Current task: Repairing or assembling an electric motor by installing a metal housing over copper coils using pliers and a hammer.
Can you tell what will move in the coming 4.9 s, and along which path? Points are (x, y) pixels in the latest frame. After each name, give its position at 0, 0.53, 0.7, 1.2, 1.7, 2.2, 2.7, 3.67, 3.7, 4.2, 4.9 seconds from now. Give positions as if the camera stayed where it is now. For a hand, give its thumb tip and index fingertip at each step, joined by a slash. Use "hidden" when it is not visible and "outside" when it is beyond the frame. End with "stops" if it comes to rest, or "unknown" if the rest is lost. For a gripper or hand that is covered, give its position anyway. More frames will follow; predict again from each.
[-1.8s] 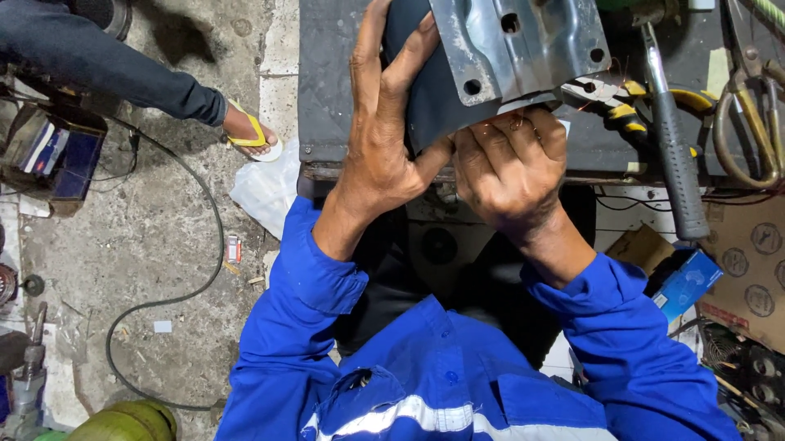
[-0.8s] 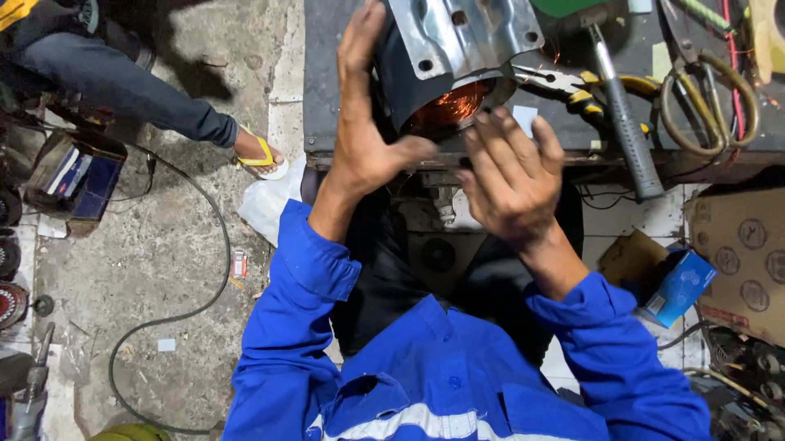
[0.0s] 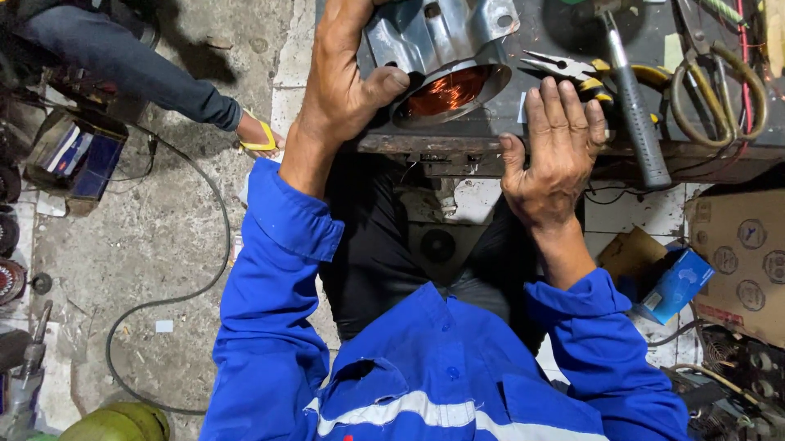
electric motor housing with copper coils and metal bracket: (439, 54) (464, 45) (458, 44) (457, 45) (435, 45) (431, 44) (434, 57) (471, 56) (476, 56) (475, 65) (473, 72)
left hand: (397, 81)/outside (465, 42)/outside (446, 91)/outside (456, 88)/(426, 15) outside outside outside (418, 91)/(420, 60) (426, 91)/(427, 66) (414, 121)/(407, 117) (431, 114)/(446, 97)
right hand: (506, 137)/(532, 90) (513, 132)/(539, 97) (510, 138)/(525, 101) (509, 142)/(526, 101) (509, 139)/(528, 102) (390, 168)/(426, 115) (391, 176)/(453, 115) (476, 119)/(516, 31) (478, 121)/(513, 39) (500, 142)/(522, 123) (462, 125)/(453, 116)

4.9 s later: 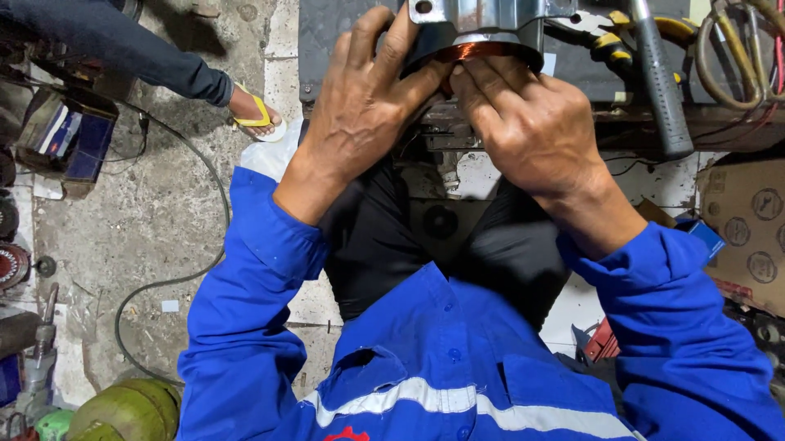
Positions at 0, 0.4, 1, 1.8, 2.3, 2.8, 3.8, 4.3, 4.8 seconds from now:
left hand: (434, 74)/(451, 53) (439, 74)/(439, 63) (451, 83)/(440, 65) (454, 70)/outside (458, 58)/outside (462, 63)/outside (466, 64)/outside (461, 65)/outside (457, 68)/outside
right hand: (469, 85)/(458, 75) (475, 88)/(459, 74) (466, 79)/(465, 94) (469, 85)/(459, 81) (485, 74)/(465, 79) (475, 99)/(474, 85) (472, 106)/(491, 87) (479, 74)/(474, 72) (479, 88)/(473, 81)

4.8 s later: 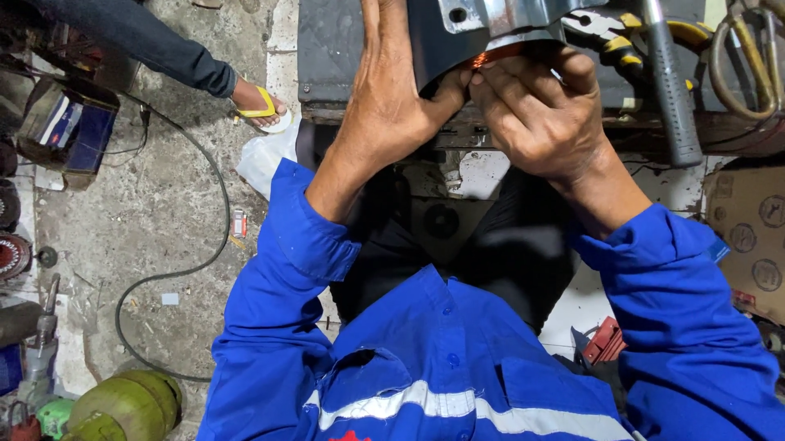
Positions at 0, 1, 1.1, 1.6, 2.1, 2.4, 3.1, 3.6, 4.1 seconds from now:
left hand: (460, 73)/outside (474, 73)/outside (473, 73)/outside (469, 75)/outside (474, 66)/outside (465, 64)/outside (460, 71)/outside (469, 72)/outside (477, 69)/outside
right hand: (481, 95)/(475, 87) (506, 57)/(557, 13) (505, 59)/(556, 13) (528, 72)/(589, 22) (472, 96)/(488, 84) (455, 96)/(485, 78) (472, 87)/(482, 76) stops

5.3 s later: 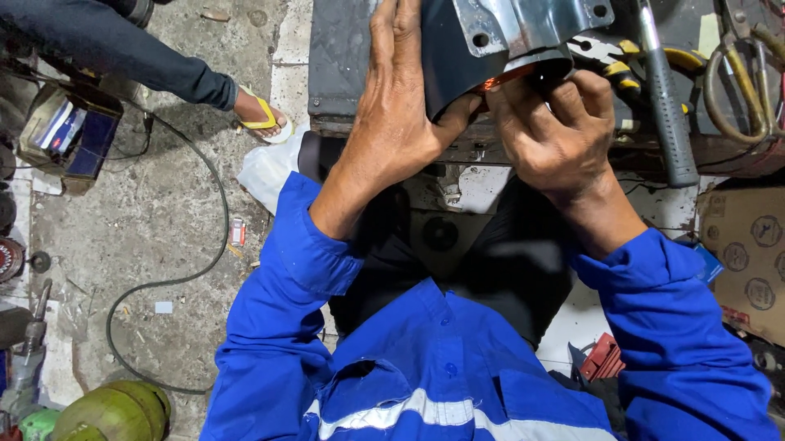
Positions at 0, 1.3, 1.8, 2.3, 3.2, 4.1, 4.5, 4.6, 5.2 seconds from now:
electric motor housing with copper coils and metal bracket: (503, 39) (501, 42) (501, 46) (503, 48) (501, 43) (502, 40) (499, 38) (502, 39) (479, 45)
soft-faced hammer with gray grip: (662, 86) (661, 59) (731, 77) (557, 200) (548, 186) (539, 133) (536, 184) (538, 141) (558, 206)
right hand: (499, 96)/(483, 84) (661, 90)/(695, 56) (695, 129)/(705, 92) (593, 201)/(568, 172) (574, 206)/(559, 165) (567, 182)/(554, 145) (557, 186)/(556, 163) (562, 186)/(555, 154) (560, 207)/(583, 185)

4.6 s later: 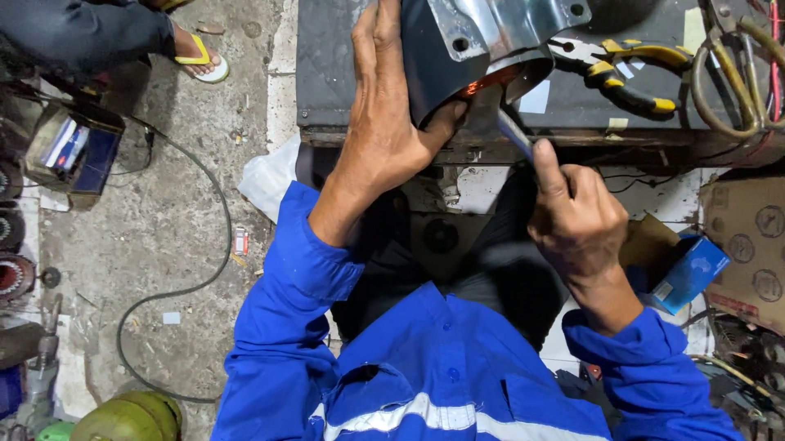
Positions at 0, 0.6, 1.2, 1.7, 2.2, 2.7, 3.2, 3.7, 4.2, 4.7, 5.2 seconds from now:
electric motor housing with copper coils and metal bracket: (482, 47) (460, 54) (456, 59) (437, 65) (442, 66) (440, 60) (443, 60) (460, 59) (464, 54) stops
soft-faced hammer with gray grip: (525, 145) (548, 208) (542, 196) (503, 178) (536, 178) (477, 171) (491, 173) (523, 194) (523, 186) (510, 163) (514, 176)
left hand: (461, 102)/outside (453, 110)/(367, 10) (465, 131)/(387, 29) (461, 142)/(361, 51) (462, 133)/(367, 47) (460, 123)/(364, 47) (462, 120)/(370, 45) (474, 129)/(381, 35) (477, 136)/(389, 29) (466, 109)/(394, 30) (470, 108)/(389, 30)
right hand: (552, 188)/(543, 157) (552, 208)/(572, 187) (538, 216)/(560, 198) (505, 207)/(518, 179) (486, 212)/(509, 181) (475, 206)/(491, 170) (485, 209)/(505, 172) (510, 218)/(530, 194) (525, 209)/(538, 185) (530, 194)/(528, 174) (540, 190)/(530, 171)

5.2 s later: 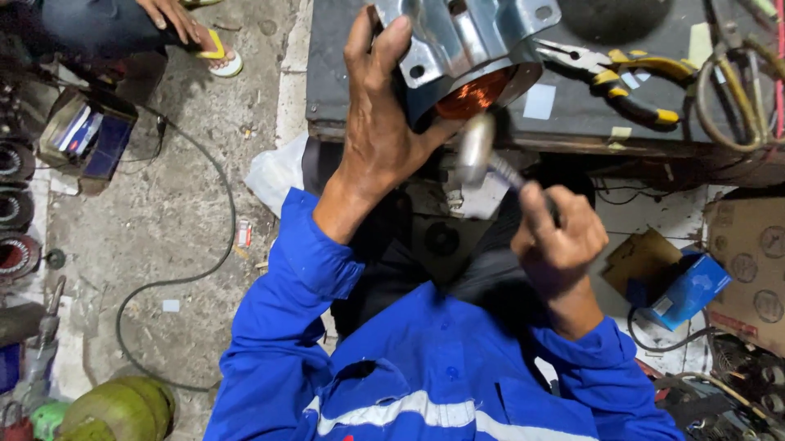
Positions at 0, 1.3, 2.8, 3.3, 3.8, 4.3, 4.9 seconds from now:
electric motor housing with copper coils and metal bracket: (469, 54) (470, 52) (487, 48) (489, 51) (480, 49) stops
soft-faced hammer with gray grip: (513, 179) (525, 184) (509, 151) (648, 89) (658, 50) (672, 79) (672, 79)
left hand: (472, 110)/(395, 29) (477, 131)/(400, 30) (477, 123)/(422, 16) (457, 138)/outside (459, 131)/outside (459, 105)/outside (459, 88)/outside
right hand: (538, 194)/(528, 175) (509, 209)/(531, 181) (527, 190)/(524, 167) (643, 140)/(678, 106) (657, 83)/(693, 50) (448, 111)/(455, 110) (476, 115)/(457, 122)

